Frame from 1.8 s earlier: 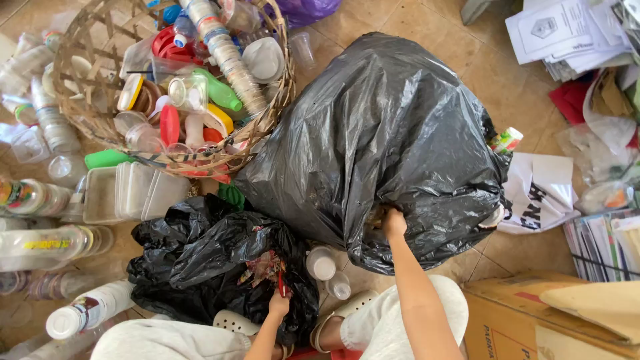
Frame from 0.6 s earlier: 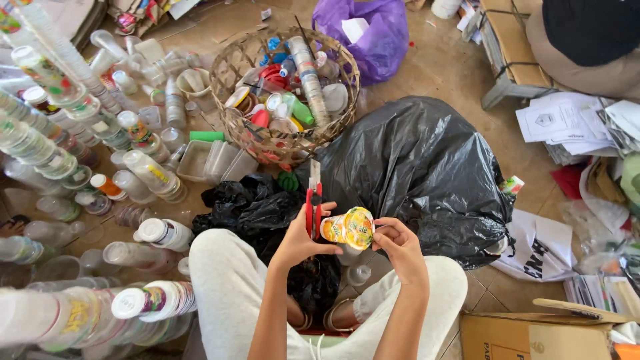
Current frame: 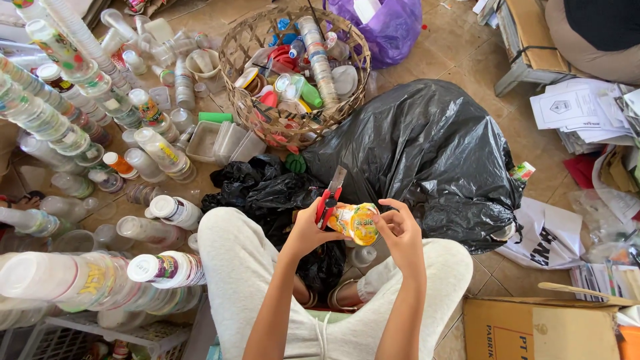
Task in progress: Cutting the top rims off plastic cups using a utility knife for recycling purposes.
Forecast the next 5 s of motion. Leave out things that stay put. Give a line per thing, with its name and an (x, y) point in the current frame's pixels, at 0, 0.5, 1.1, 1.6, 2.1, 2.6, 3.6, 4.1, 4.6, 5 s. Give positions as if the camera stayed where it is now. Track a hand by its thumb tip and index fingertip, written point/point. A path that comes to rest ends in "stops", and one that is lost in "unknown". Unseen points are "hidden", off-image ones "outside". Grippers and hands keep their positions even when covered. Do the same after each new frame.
orange and white printed plastic cup: (354, 222) (359, 220) (349, 210) (353, 200) (352, 182) (322, 199) (331, 220) (335, 219) (338, 215) (345, 219)
red utility knife: (329, 199) (355, 205) (419, 233) (400, 229) (363, 224) (363, 217) (362, 224) (364, 229) (369, 220) (376, 217)
left hand: (352, 237)/(336, 212) (358, 224)/(349, 207) (350, 220)/(339, 189) (349, 214)/(300, 173) (328, 213)/(282, 162) (343, 226)/(304, 164) (343, 228)/(339, 196) (344, 221)/(345, 198) (342, 212)/(343, 199) (352, 218)/(349, 203)
right hand: (374, 217)/(380, 202) (335, 208)/(357, 204) (420, 228)/(411, 228) (355, 231)/(387, 231) (382, 195)/(359, 187) (350, 211)/(357, 213) (316, 248)/(352, 229) (332, 228)/(355, 229) (337, 227)/(364, 223) (351, 213)/(371, 225)

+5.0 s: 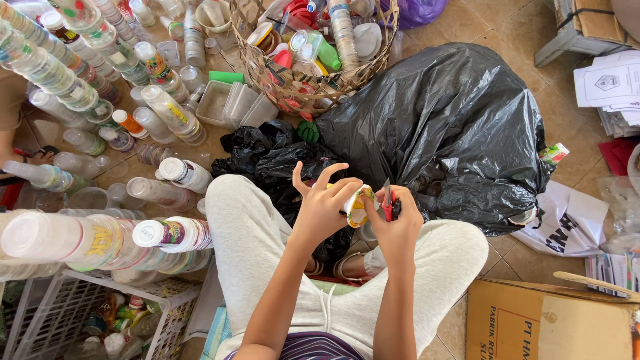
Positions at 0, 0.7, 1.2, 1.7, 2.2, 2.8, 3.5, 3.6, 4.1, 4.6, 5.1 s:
orange and white printed plastic cup: (354, 204) (352, 203) (346, 204) (337, 222) (331, 215) (314, 216) (312, 194) (314, 195) (340, 201) (325, 198) (321, 193)
red utility knife: (388, 203) (392, 206) (381, 209) (440, 209) (357, 184) (364, 192) (363, 226) (356, 226) (343, 229) (360, 226) (368, 220)
yellow printed lid film: hidden hidden (352, 206) (409, 188) hidden hidden hidden hidden hidden hidden hidden
left hand: (362, 203)/(360, 187) (365, 204)/(361, 188) (355, 203)/(348, 192) (336, 244)/(341, 213) (354, 214)/(351, 197) (329, 204)/(328, 197) (322, 185)/(321, 179) (324, 186)/(323, 181) (354, 206)/(359, 198) (337, 191)/(337, 181) (330, 189)/(324, 170)
right hand: (361, 198)/(382, 211) (362, 199)/(378, 196) (364, 194)/(375, 210) (422, 188)/(433, 215) (348, 195)/(356, 187) (354, 186)/(353, 194) (365, 236)/(363, 214) (359, 240)/(356, 218) (344, 236)/(340, 225) (361, 239)/(360, 221) (356, 236)/(366, 213)

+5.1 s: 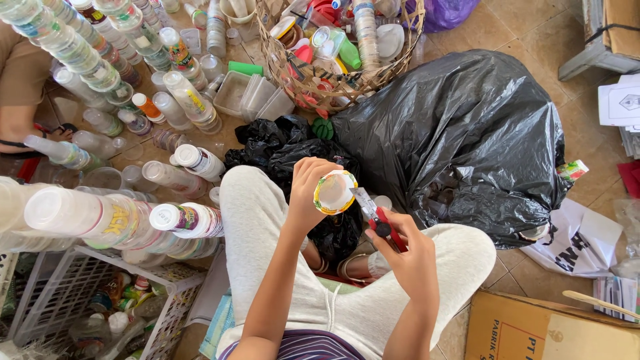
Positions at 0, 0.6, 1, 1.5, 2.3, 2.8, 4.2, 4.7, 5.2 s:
orange and white printed plastic cup: (335, 192) (356, 207) (339, 207) (331, 212) (352, 226) (353, 227) (364, 225) stops
red utility knife: (381, 222) (406, 223) (401, 223) (391, 242) (383, 236) (383, 234) (392, 240) (397, 252) (392, 250)
left hand: (345, 189)/(341, 169) (345, 194)/(368, 180) (333, 192)/(357, 187) (358, 238)/(347, 197) (351, 205)/(374, 194) (351, 199)/(372, 193) (384, 230)/(387, 210) (384, 259)/(372, 206) (374, 252)/(363, 200)
right hand: (368, 236)/(380, 215) (390, 222)/(401, 202) (411, 229)/(397, 196) (377, 248)/(385, 218) (370, 238)/(382, 215) (380, 237)/(381, 211) (395, 252)/(394, 223) (402, 268)/(387, 244) (395, 263)/(379, 241)

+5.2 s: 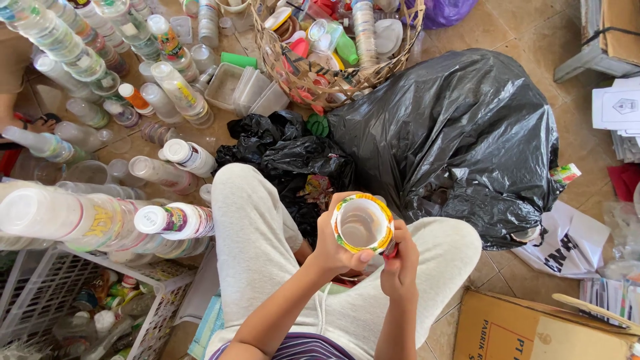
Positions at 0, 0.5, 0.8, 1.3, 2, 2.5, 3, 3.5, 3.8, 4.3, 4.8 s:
orange and white printed plastic cup: (362, 225) (358, 218) (359, 216) (364, 222) (364, 227) (364, 230) (370, 224) (372, 216) (374, 215) (376, 212) (377, 210)
left hand: (374, 254)/(364, 199) (370, 244)/(360, 195) (379, 245)/(359, 187) (382, 259)/(365, 192) (377, 269)/(368, 194) (377, 272)/(373, 197) (385, 261)/(376, 194) (388, 251)/(374, 191) (390, 251)/(376, 191) (393, 246)/(376, 186) (378, 233)/(377, 179)
right hand: (394, 264)/(377, 241) (384, 260)/(373, 228) (402, 250)/(376, 229) (412, 239)/(391, 248) (408, 240)/(388, 250) (409, 245)/(387, 249) (410, 243)/(389, 247) (409, 237)/(391, 248) stops

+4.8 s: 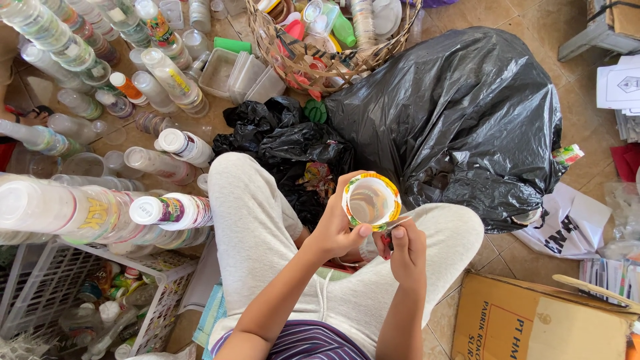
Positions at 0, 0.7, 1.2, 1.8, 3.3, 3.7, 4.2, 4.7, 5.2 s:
orange and white printed plastic cup: (371, 202) (374, 193) (368, 189) (372, 190) (373, 185) (376, 185) (380, 184) (378, 183) (384, 185)
red utility knife: (385, 241) (387, 232) (383, 226) (383, 229) (384, 225) (384, 224) (391, 223) (391, 223) (396, 222)
left hand: (372, 226)/(371, 169) (383, 219)/(369, 171) (378, 210)/(361, 170) (378, 211)/(364, 169) (376, 210)/(364, 184) (378, 211)/(366, 189) (371, 208)/(365, 194) (371, 202)/(364, 189) (381, 207)/(369, 195)
right hand: (402, 227)/(386, 239) (407, 217)/(388, 229) (396, 209)/(380, 226) (397, 211)/(381, 229) (398, 212)/(384, 228) (397, 210)/(384, 228) (406, 209)/(389, 226) (405, 207)/(390, 225) (411, 209)/(394, 222)

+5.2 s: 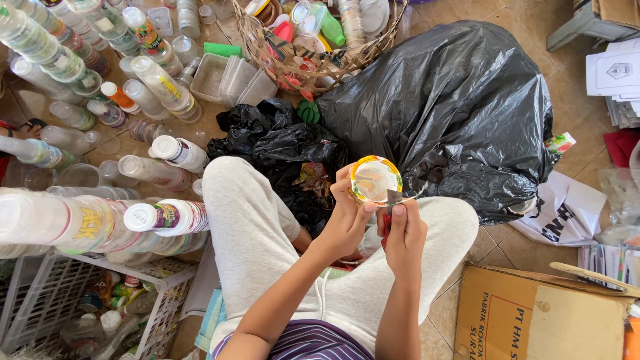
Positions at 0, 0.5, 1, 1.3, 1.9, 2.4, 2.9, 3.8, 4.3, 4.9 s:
orange and white printed plastic cup: (375, 181) (371, 180) (368, 177) (366, 176) (372, 181) (394, 176) (373, 171) (366, 184) (373, 185) (368, 179)
left hand: (373, 202)/(361, 192) (365, 199)/(358, 190) (362, 197)/(354, 191) (358, 195)/(353, 189) (362, 197)/(358, 192) (387, 189)/(379, 178) (373, 185)/(354, 159) (366, 197)/(347, 174) (375, 200)/(352, 176) (371, 196)/(346, 173)
right hand: (403, 203)/(386, 217) (397, 204)/(383, 220) (395, 203)/(379, 214) (393, 204)/(379, 217) (396, 205)/(385, 220) (417, 198)/(397, 208) (400, 192)/(383, 208) (394, 197)/(380, 217) (398, 199)/(384, 218) (395, 201)/(379, 214)

